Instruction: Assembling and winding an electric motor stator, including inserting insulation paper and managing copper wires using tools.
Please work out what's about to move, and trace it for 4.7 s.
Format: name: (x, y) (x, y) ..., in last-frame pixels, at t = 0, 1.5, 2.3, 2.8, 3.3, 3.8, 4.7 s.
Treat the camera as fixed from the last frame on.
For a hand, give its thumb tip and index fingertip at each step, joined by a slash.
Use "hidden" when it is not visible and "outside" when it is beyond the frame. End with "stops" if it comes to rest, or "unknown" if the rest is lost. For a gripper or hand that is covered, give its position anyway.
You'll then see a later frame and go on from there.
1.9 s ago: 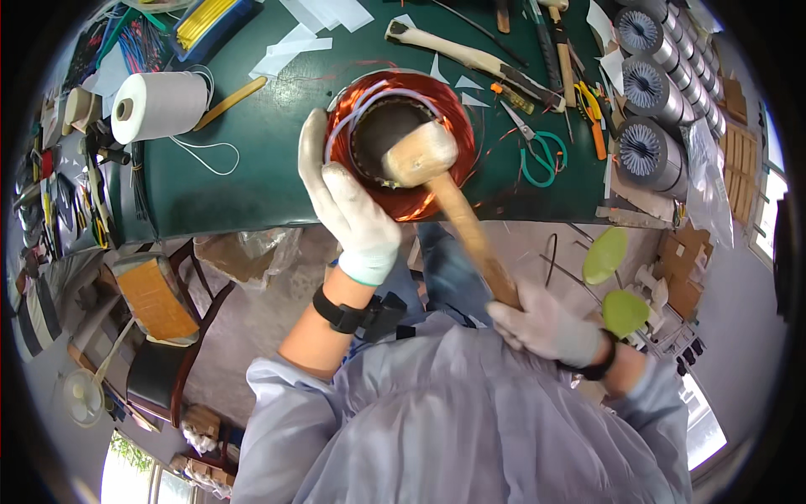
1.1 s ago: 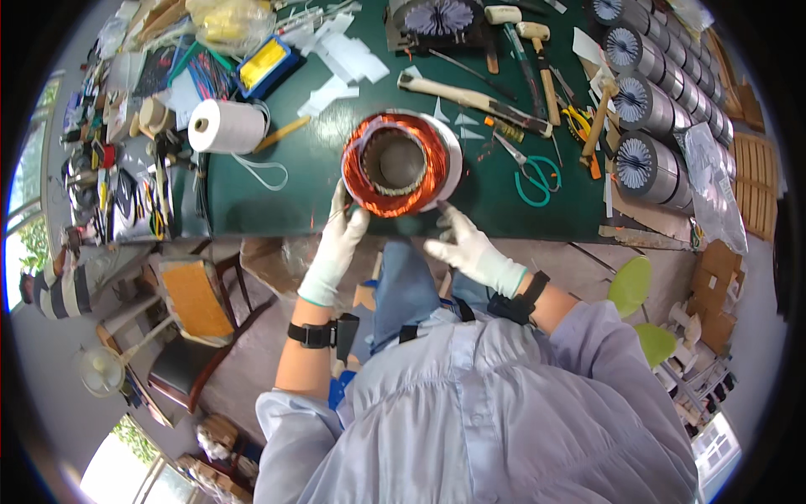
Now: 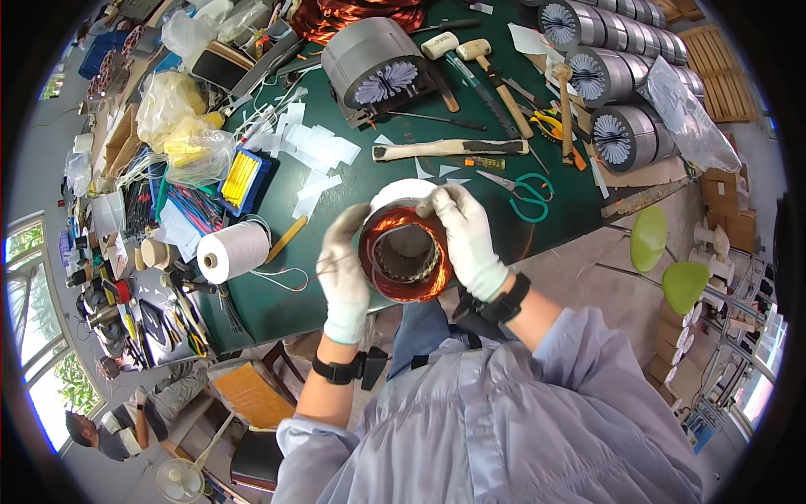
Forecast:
motor stator with copper windings: (405, 248) (431, 245) (431, 245) (414, 237) (414, 238) (412, 240) (418, 236)
flat wooden paddle with black tape: (451, 149) (451, 149) (451, 149) (448, 125) (445, 225) (552, 148) (449, 85)
left hand: (349, 239)/(365, 213) (362, 222)/(387, 231) (453, 397)/(463, 382) (410, 296)/(413, 264) (427, 290)/(425, 254) stops
right hand: (433, 190)/(424, 197) (630, 168)/(607, 165) (540, 263)/(537, 254) (475, 151)/(478, 136) (484, 264)/(474, 220) (516, 194)/(515, 169) (438, 141)/(397, 107)

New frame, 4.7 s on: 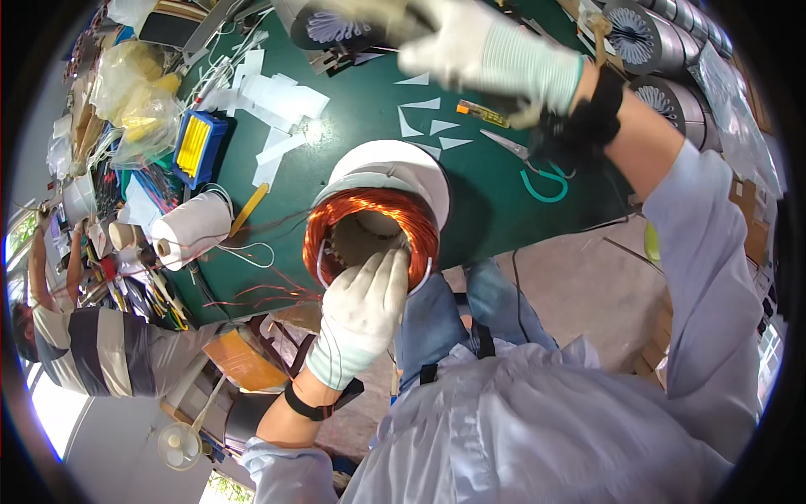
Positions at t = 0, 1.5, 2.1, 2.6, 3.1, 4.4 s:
motor stator with copper windings: (371, 236) (374, 252) (382, 250) (380, 255) (382, 259) (384, 251)
flat wooden paddle with black tape: (422, 19) hidden (427, 65) (398, 180) (363, 213) (456, 180)
left hand: (390, 294)/(392, 254) (397, 306)/(401, 272) (411, 306)/(408, 270) (427, 301)/(412, 259) (434, 298)/(416, 257) (345, 264)/(282, 243)
right hand: (406, 97)/(343, 54) (421, 89)/(374, 82) (449, 131)/(400, 98) (483, 167)/(439, 128) (444, 135)/(401, 121) (505, 175)/(481, 99)

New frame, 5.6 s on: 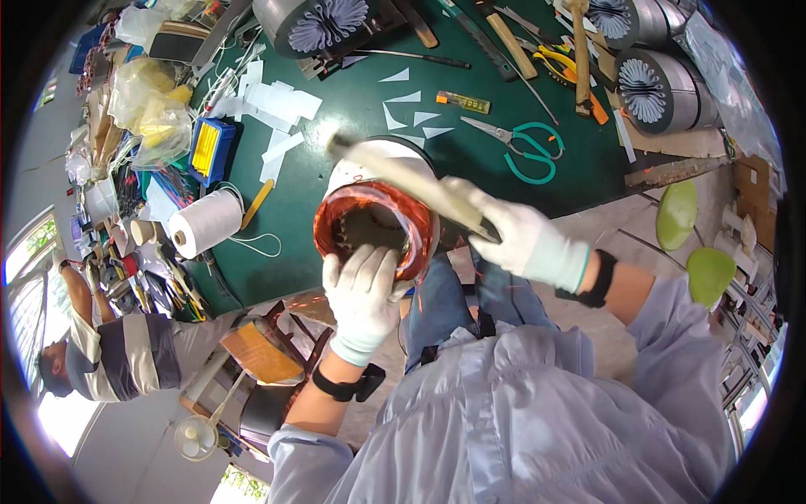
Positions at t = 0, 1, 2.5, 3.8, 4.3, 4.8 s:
motor stator with copper windings: (375, 229) (373, 207) (369, 211) (351, 199) (364, 199) (362, 205)
flat wooden paddle with black tape: (422, 189) (414, 156) (414, 160) (471, 158) (439, 42) (411, 144)
left hand: (407, 276)/(391, 252) (424, 251)/(402, 238) (260, 271)/(243, 238) (372, 245)/(369, 221) (370, 253)/(368, 233) (366, 251)/(364, 238)
right hand: (472, 237)/(455, 191) (480, 198)/(465, 142) (487, 188)/(485, 128) (486, 185)/(471, 155) (489, 88)/(480, 37) (486, 141)/(474, 108)

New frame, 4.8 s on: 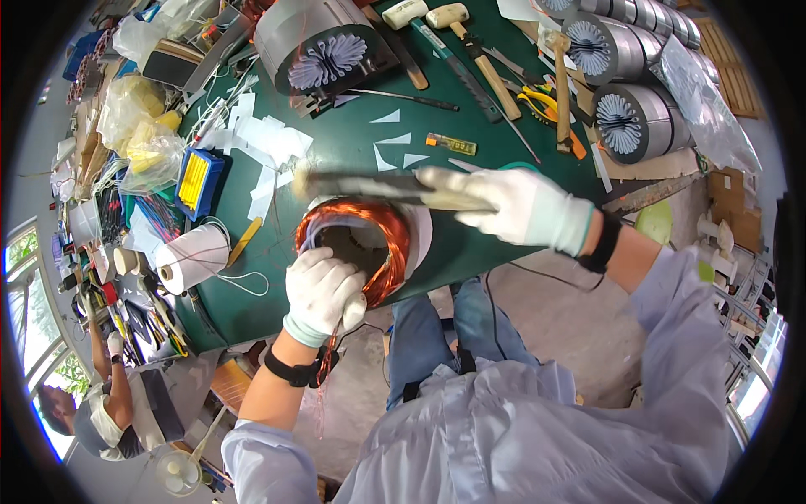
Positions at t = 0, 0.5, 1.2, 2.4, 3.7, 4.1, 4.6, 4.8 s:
motor stator with copper windings: (355, 248) (345, 246) (338, 258) (344, 268) (350, 278) (356, 277) (364, 267) (372, 264)
flat wooden paddle with black tape: (403, 189) (503, 95) (504, 167) (475, 147) (357, 220) (409, 230) (414, 278) (412, 278)
left hand: (361, 293)/(358, 281) (367, 303)/(362, 272) (370, 307)/(355, 280) (394, 301)/(371, 274) (384, 323)/(376, 291) (377, 321)/(376, 293) (404, 304)/(392, 276) (381, 317)/(333, 281)
right hand: (475, 185)/(463, 153) (483, 158)/(478, 116) (470, 232)/(471, 169) (474, 189)/(477, 132) (452, 198)/(379, 182) (478, 254)/(453, 206) (468, 308)/(467, 242) (508, 260)/(502, 175)

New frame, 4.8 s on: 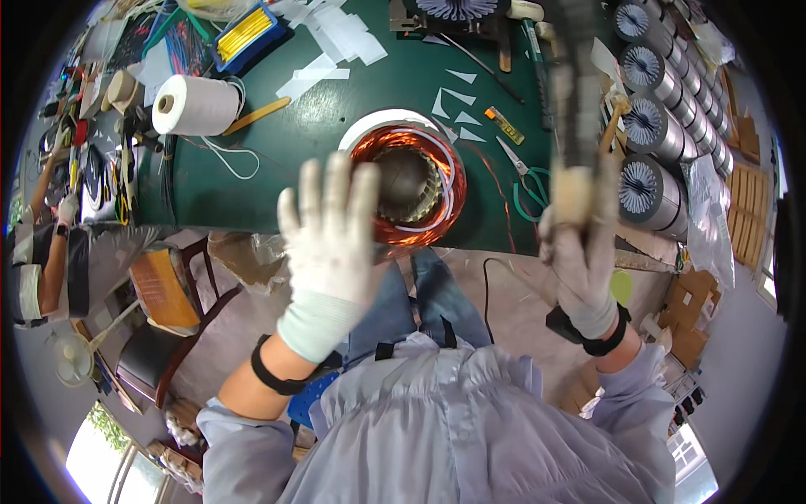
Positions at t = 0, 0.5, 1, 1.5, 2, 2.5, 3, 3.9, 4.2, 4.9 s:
flat wooden paddle with black tape: (576, 157) (396, 261) (420, 154) (562, 115) (546, 150) stops
left hand: (382, 243)/(366, 177) (350, 274)/(341, 274) (350, 273)/(342, 269) (303, 369)/(301, 369) (355, 289)/(354, 281) (385, 249)/(383, 235) (357, 206)/(360, 192) (467, 328)/(484, 318) (461, 310)/(467, 268) (466, 277)/(474, 243)
right hand: (545, 232)/(572, 161) (480, 278)/(427, 264) (499, 211)/(464, 166) (574, 170)/(574, 145) (467, 198)/(462, 179) (503, 168)/(502, 149) (503, 186)/(507, 162) (530, 222)/(533, 200) (546, 229)/(545, 199) (513, 213)/(510, 189)

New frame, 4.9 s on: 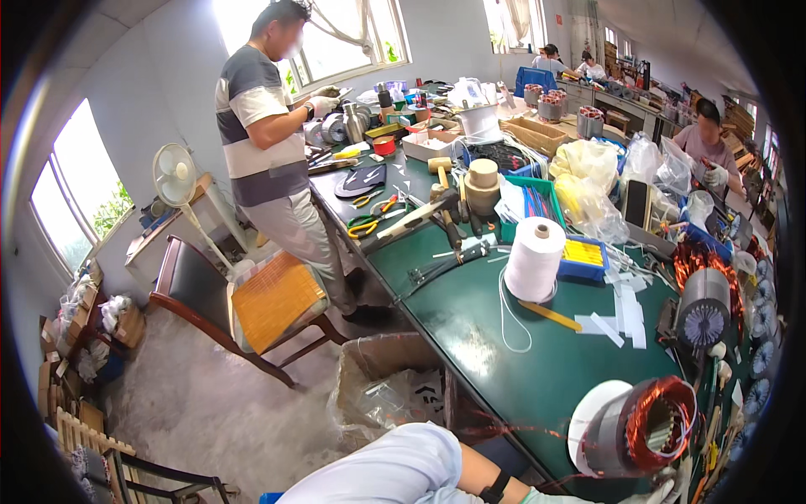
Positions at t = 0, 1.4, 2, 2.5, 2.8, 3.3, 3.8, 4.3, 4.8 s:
motor stator with copper windings: (640, 427) (640, 427) (647, 441) (651, 421) (646, 417) (646, 415) (647, 414) (649, 410) (645, 431)
flat wooden paddle with black tape: (681, 461) (681, 461) (681, 461) (679, 456) (729, 405) (695, 407) (704, 369) (708, 366) (704, 442)
left hand: outside (570, 446)/(603, 385) (649, 452)/(702, 401) (633, 480)/(649, 475) (628, 483)/(639, 476) (628, 478)/(632, 475) (624, 485)/(630, 476) (626, 482)/(631, 473) (688, 386)/(661, 418)
right hand: (673, 481)/(674, 467) (613, 484)/(660, 452) (685, 442)/(680, 432) (670, 472)/(685, 464) (714, 445)/(728, 428) (695, 443)/(708, 417) (715, 395)/(721, 367) (710, 404)/(717, 375) (664, 496)/(672, 483)

